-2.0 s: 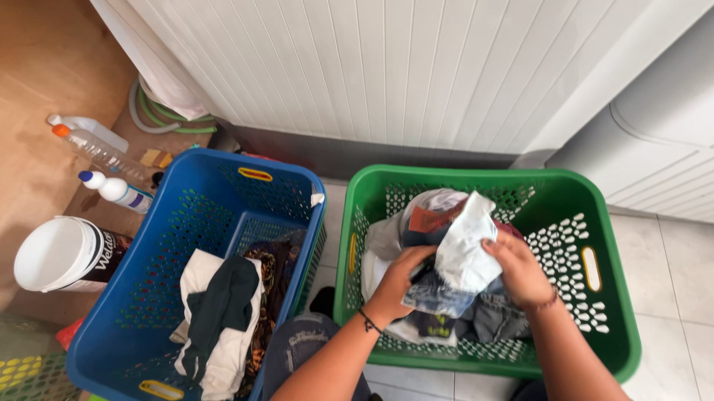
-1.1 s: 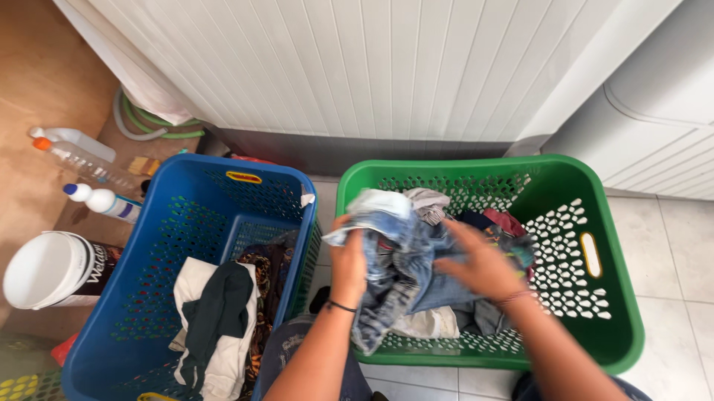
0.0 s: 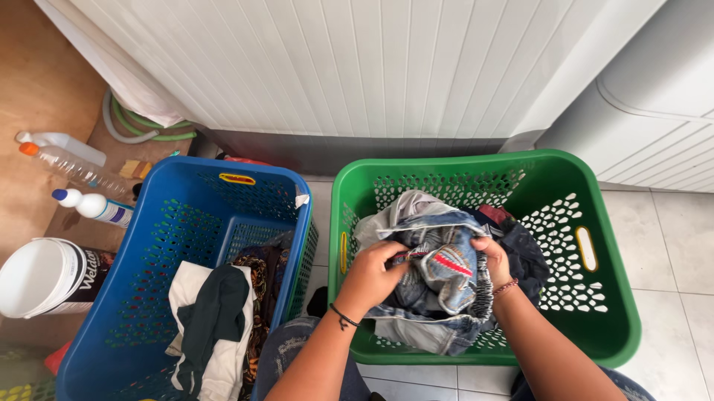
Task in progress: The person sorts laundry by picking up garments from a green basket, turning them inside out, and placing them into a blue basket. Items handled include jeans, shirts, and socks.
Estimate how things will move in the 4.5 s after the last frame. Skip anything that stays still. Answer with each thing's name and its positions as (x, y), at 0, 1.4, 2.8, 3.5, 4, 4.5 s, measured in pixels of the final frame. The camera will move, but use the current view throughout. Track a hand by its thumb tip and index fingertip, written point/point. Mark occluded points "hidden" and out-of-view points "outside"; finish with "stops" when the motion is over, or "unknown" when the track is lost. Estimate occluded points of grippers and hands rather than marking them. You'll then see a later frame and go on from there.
faded blue denim jeans: (433, 278) (426, 272) (418, 277) (402, 281) (420, 281) (420, 287)
left hand: (408, 265)/(406, 249) (391, 237)/(393, 234) (400, 243)/(405, 239) (383, 235)/(394, 247) (387, 230)/(392, 244) (419, 270)/(420, 245)
right hand: (475, 243)/(457, 237) (455, 236)/(449, 227) (438, 262)/(438, 264) (421, 281)/(418, 254) (448, 285)/(448, 278) (433, 268)/(436, 262)

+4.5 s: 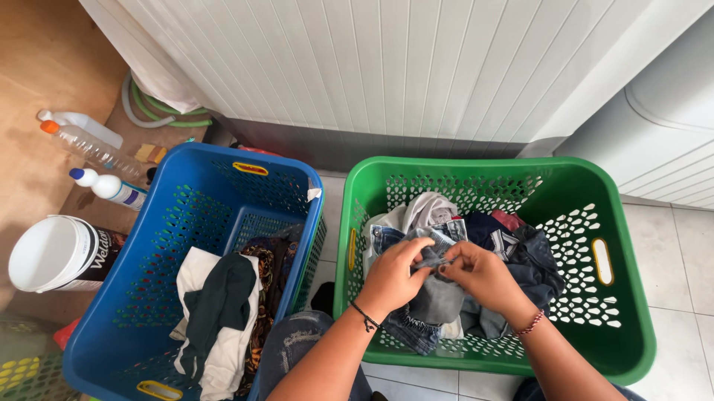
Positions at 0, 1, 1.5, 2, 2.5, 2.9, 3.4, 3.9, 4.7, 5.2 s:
faded blue denim jeans: (430, 287) (433, 282) (435, 284) (420, 279) (432, 272) (429, 272) (437, 268) (441, 263) (418, 267) (418, 268)
left hand: (430, 270)/(432, 245) (427, 269)/(430, 261) (438, 269)/(429, 268) (412, 242)/(421, 232) (442, 285)/(425, 242) (435, 291)/(433, 240) (429, 277)/(428, 248) (440, 281)/(419, 234) (392, 237)/(400, 232) (394, 233)/(397, 235)
right hand: (442, 269)/(446, 263) (447, 254)/(452, 256) (448, 263)/(446, 258) (436, 265)/(437, 256) (475, 252)/(477, 244) (454, 265)/(453, 252) (511, 255)/(505, 241) (564, 214)/(565, 216) (446, 259)/(439, 260) (453, 249)/(453, 239)

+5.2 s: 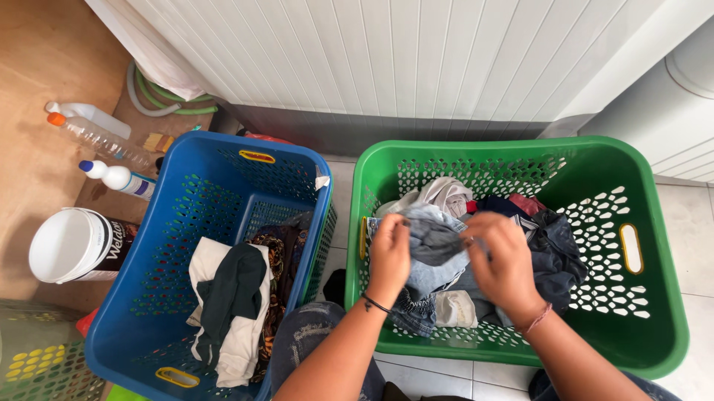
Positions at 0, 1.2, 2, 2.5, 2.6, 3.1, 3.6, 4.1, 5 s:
faded blue denim jeans: (430, 262) (439, 251) (422, 260) (430, 265) (430, 265) (421, 268) (428, 265) (445, 253) (440, 261)
left hand: (405, 225)/(408, 227) (416, 220)/(404, 218) (416, 232)/(421, 228) (422, 229)/(425, 230) (425, 233)/(423, 229) (415, 226)/(414, 219) (403, 221)/(408, 218) (415, 226)/(415, 211) (435, 242)/(421, 257)
right hand: (467, 243)/(468, 233) (519, 231)/(523, 232) (442, 253)/(444, 241) (466, 240)/(448, 239) (464, 236)/(452, 234) (446, 273)/(441, 250) (469, 241)/(472, 235) (529, 221)/(515, 210) (466, 237)/(472, 233)

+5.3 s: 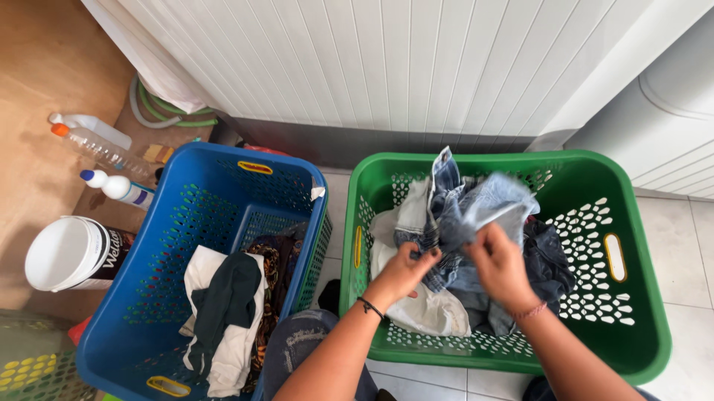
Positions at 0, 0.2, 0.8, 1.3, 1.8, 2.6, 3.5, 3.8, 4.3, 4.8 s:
faded blue denim jeans: (463, 217) (464, 196) (449, 244) (419, 248) (425, 271) (465, 274) (427, 273) (436, 269) stops
left hand: (437, 254)/(420, 252) (438, 257)/(419, 232) (389, 232)/(387, 218) (310, 212)/(314, 206) (386, 217)/(398, 211) (459, 296)/(444, 216) (401, 222)/(404, 223) (424, 241)/(407, 235) (427, 265)/(417, 259) (417, 259)/(412, 259)
right hand: (470, 244)/(477, 248) (468, 252)/(472, 255) (442, 275)/(444, 273) (486, 246)/(484, 237) (427, 280)/(444, 220) (494, 231)/(467, 230) (444, 260)/(444, 255) (461, 248)/(463, 245) (472, 243)/(474, 245) (475, 239)/(475, 242)

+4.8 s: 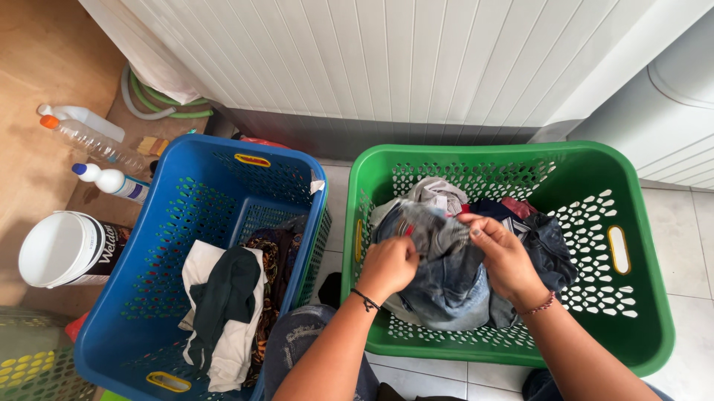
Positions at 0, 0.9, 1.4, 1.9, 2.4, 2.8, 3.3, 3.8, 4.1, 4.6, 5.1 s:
faded blue denim jeans: (440, 267) (437, 271) (457, 265) (444, 265) (440, 264) (444, 267) (444, 270) (436, 272) (434, 271) (425, 270) (418, 271)
left hand: (416, 255)/(411, 254) (418, 237)/(412, 238) (460, 287)/(468, 277) (407, 276)/(416, 276) (430, 268)/(410, 262) (423, 249)/(423, 237) (426, 247)/(434, 237) (416, 245)/(420, 238) (417, 250)/(417, 246) (410, 231)/(403, 235) (406, 226)/(407, 227)
right hand: (474, 234)/(474, 236) (456, 247)/(462, 247) (490, 234)/(479, 234) (487, 219)/(495, 222) (439, 269)/(434, 242) (466, 267)/(476, 266) (507, 260)/(497, 255) (465, 245)/(460, 240) (464, 251)/(460, 255) (442, 259)/(442, 249) (432, 257)/(432, 248)

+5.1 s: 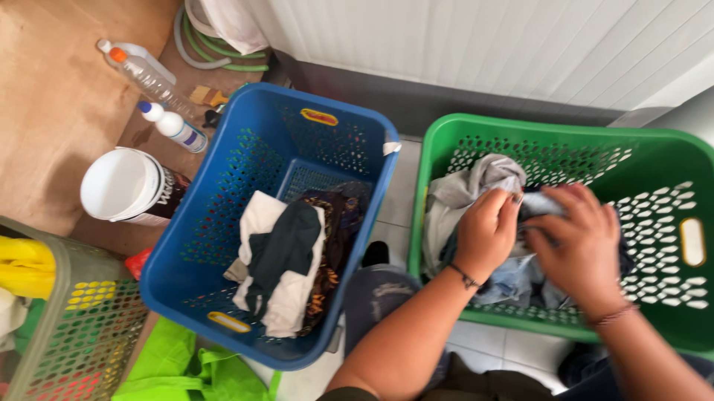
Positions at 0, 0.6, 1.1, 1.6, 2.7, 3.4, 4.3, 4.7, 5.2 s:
faded blue denim jeans: (519, 247) (522, 246) (531, 255) (535, 247) (529, 247) (525, 253) (534, 251) (533, 252) (526, 252)
left hand: (515, 200)/(513, 202) (534, 227)/(511, 210) (544, 240)/(520, 219) (540, 250)/(524, 206) (524, 240)/(509, 208) (518, 229)/(535, 219) (515, 228)/(532, 224) (522, 232)/(512, 216) (504, 225)/(500, 206)
right hand: (532, 234)/(533, 225) (598, 191)/(596, 171) (562, 227)/(555, 213) (595, 209)/(599, 208) (593, 226)/(591, 221) (548, 247)/(542, 237) (569, 232)/(571, 216) (562, 215)/(561, 214) (546, 230)/(559, 228)

